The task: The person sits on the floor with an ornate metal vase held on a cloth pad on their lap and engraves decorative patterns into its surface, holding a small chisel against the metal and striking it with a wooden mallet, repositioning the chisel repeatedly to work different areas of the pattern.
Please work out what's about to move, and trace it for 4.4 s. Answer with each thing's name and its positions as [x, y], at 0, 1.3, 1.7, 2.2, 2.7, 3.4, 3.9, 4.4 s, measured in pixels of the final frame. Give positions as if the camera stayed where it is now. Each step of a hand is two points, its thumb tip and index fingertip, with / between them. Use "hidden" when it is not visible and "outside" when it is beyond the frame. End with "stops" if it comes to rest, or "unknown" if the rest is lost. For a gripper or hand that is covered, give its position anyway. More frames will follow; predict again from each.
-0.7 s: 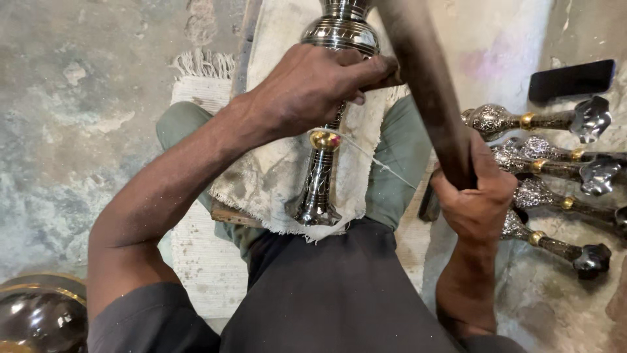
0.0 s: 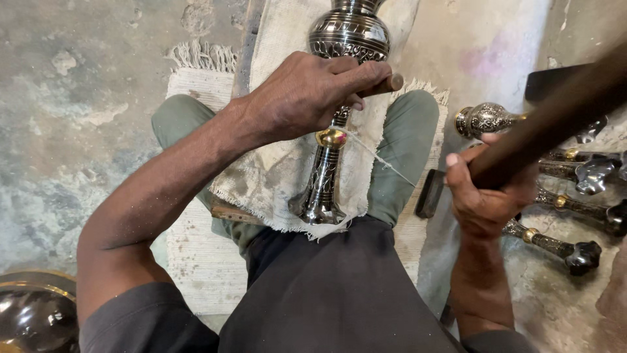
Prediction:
wooden mallet stick: [551, 118] [432, 89] [557, 134] [557, 102] [514, 85] [448, 95] [424, 99] [362, 137]
left hand: [354, 95]/[387, 74] [358, 86]/[405, 79] [357, 88]/[401, 80] [362, 90]/[404, 77] [369, 89]/[407, 75] [366, 79]/[404, 72] [355, 66]/[391, 65] [342, 87]/[353, 58]
right hand: [455, 155]/[486, 138] [450, 160]/[470, 140] [459, 161]/[488, 147] [457, 159]/[488, 141] [460, 159]/[481, 156] [456, 158]/[480, 137] [430, 173]/[451, 158] [369, 201]/[383, 185]

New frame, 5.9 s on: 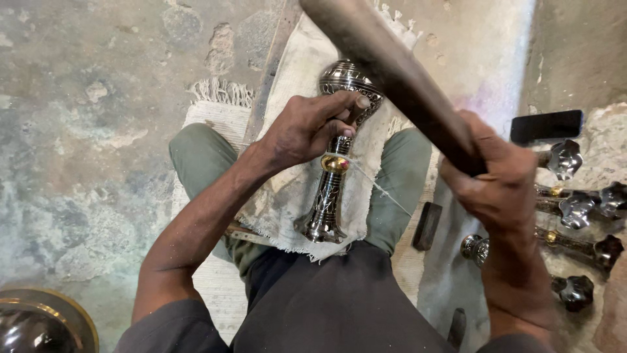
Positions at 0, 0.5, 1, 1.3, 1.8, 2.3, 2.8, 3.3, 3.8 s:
small metal chisel: [355, 111] [265, 69] [318, 61] [338, 55] [356, 69] [351, 70] [339, 73] [339, 75] [340, 80]
wooden mallet stick: [400, 80] [264, 252] [283, 241] [484, 104] [556, 48] [420, 38] [490, 36] [461, 35] [381, 57]
left hand: [340, 120]/[355, 106] [282, 74]/[264, 52] [332, 77]/[327, 46] [345, 73]/[341, 31] [350, 84]/[364, 46] [352, 88]/[354, 48] [346, 85]/[348, 49] [345, 90]/[343, 59] [345, 88]/[344, 64]
right hand: [454, 150]/[452, 123] [335, 247]/[340, 228] [339, 242]/[343, 230] [423, 180]/[432, 164] [493, 89]/[527, 75] [496, 95]/[502, 71] [486, 71]/[515, 43] [483, 74]/[491, 55] [476, 90]/[489, 54]

